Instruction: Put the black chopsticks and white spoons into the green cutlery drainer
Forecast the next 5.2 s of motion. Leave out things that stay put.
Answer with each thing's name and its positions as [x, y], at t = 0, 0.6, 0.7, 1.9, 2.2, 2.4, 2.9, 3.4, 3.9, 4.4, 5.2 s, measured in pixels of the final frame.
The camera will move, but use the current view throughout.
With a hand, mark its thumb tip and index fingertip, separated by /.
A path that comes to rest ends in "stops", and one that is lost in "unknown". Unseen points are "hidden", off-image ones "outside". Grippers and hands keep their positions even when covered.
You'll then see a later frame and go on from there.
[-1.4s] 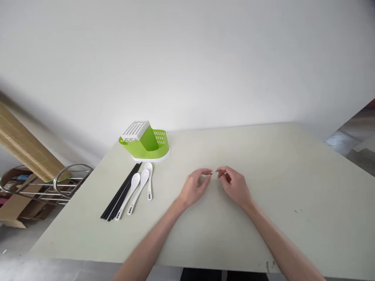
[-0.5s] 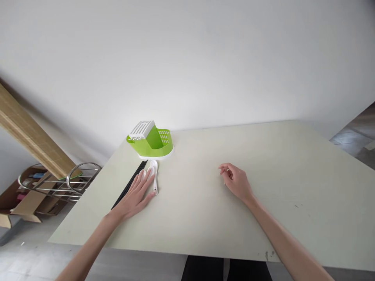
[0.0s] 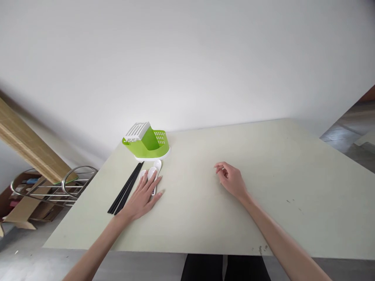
green cutlery drainer: [146, 144] [146, 144] [146, 144] [146, 144] [146, 144] [146, 144] [146, 144] [151, 143] [172, 141] [206, 140] [203, 139]
white spoon: [139, 191] [181, 188] [192, 188] [222, 193] stops
white spoon: [149, 183] [190, 183] [201, 184] [229, 190] stops
white spoon: [157, 176] [198, 171] [210, 172] [235, 186] stops
pair of black chopsticks: [124, 189] [124, 189] [124, 189] [126, 186] [138, 189] [153, 191] [170, 199] stops
pair of black chopsticks: [127, 189] [127, 189] [127, 189] [128, 187] [139, 190] [155, 193] [173, 199] stops
pair of black chopsticks: [129, 189] [129, 189] [129, 189] [130, 188] [140, 192] [157, 195] [176, 199] stops
left hand: [160, 194]/[162, 177] [202, 196]/[203, 177] [215, 197]/[214, 177] [133, 184]/[133, 170] [139, 193]/[141, 178] [156, 197]/[157, 180] [170, 192]/[170, 175] [135, 133]/[138, 127] [165, 130]/[166, 123] [207, 126]/[205, 121] [173, 170]/[169, 172]
right hand: [220, 171]/[215, 170] [228, 163]/[224, 161] [230, 160]/[228, 157] [236, 157]/[234, 159] [236, 158]/[235, 159] [236, 159]/[235, 160] [237, 159]/[237, 159] [237, 159]/[237, 159] [237, 158]/[236, 158] [237, 158]/[235, 158] [234, 158]/[233, 158]

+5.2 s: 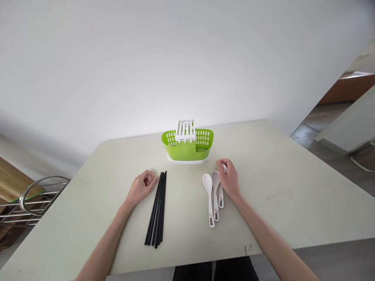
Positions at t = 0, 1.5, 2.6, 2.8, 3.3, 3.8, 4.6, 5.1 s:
pair of black chopsticks: [154, 208] [153, 206] [142, 199] [142, 200] [132, 200] [134, 154] [174, 128] [177, 131]
left hand: [158, 177]/[154, 180] [159, 180]/[154, 183] [136, 206]/[136, 211] [135, 206]/[136, 212] [127, 204]/[129, 209] [142, 158]/[137, 160] [176, 133]/[173, 132] [175, 136]/[177, 134]
right hand: [219, 162]/[219, 161] [220, 161]/[219, 161] [220, 162]/[219, 161] [217, 166]/[216, 155] [206, 160]/[201, 148] [211, 159]/[206, 153] [225, 154]/[225, 149] [224, 155]/[223, 151]

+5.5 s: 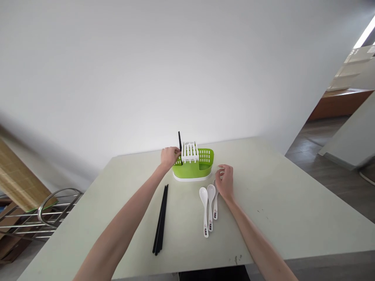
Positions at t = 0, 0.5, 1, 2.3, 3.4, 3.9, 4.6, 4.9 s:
pair of black chopsticks: [160, 219] [160, 219] [158, 222] [154, 222] [155, 203] [181, 207] [184, 206] [186, 205]
left hand: [180, 153]/[181, 153] [161, 155]/[161, 159] [160, 210]/[156, 213] [158, 213]/[155, 215] [156, 203]/[154, 201] [179, 207]/[177, 211] [186, 206]/[183, 210] [189, 207]/[188, 211]
right hand: [220, 171]/[219, 168] [220, 172]/[219, 168] [223, 173]/[224, 171] [230, 212]/[234, 205] [231, 212]/[230, 209] [218, 219]/[214, 224] [216, 219]/[214, 228] [220, 216]/[214, 219]

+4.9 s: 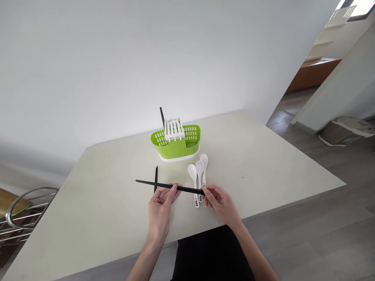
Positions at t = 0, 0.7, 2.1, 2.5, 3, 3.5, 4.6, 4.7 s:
pair of black chopsticks: [171, 187] [171, 186] [159, 128] stops
pair of black chopsticks: [155, 191] [155, 191] [155, 191] [155, 191] [155, 191] [155, 191] [145, 195] [145, 193]
left hand: [175, 188]/[174, 192] [169, 186]/[171, 190] [163, 130]/[159, 133] [152, 129]/[151, 130] [159, 135]/[158, 137] [158, 137]/[158, 138] [147, 196]/[146, 197] [143, 196]/[144, 198]

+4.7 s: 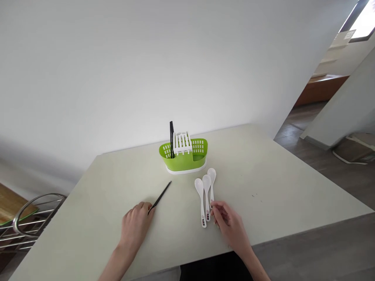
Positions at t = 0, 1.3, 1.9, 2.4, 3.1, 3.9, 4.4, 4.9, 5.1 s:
pair of black chopsticks: [154, 207] [181, 197] [181, 197] [180, 197] [178, 198] [161, 140] [167, 140] stops
left hand: [150, 209]/[150, 210] [180, 196]/[179, 199] [182, 197]/[180, 200] [182, 198]/[180, 201] [175, 195]/[176, 199] [163, 140]/[161, 141] [169, 140]/[165, 142] [167, 154]/[163, 150] [196, 185]/[190, 178]
right hand: [214, 208]/[210, 209] [210, 211]/[206, 210] [209, 215]/[208, 220] [210, 213]/[207, 215] [209, 214]/[207, 216] [210, 212]/[208, 205] stops

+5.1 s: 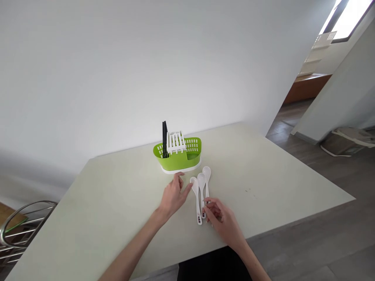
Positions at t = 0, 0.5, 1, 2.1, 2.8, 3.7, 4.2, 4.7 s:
white spoon: [197, 198] [195, 203] [170, 191] [154, 154] [155, 153] [155, 153] hidden hidden
white spoon: [202, 194] [202, 194] [202, 194] [202, 194] [202, 194] [180, 195] [139, 155] [152, 155]
left hand: [191, 184]/[185, 177] [196, 190]/[191, 187] [163, 172]/[163, 178] [146, 151]/[150, 149] unknown

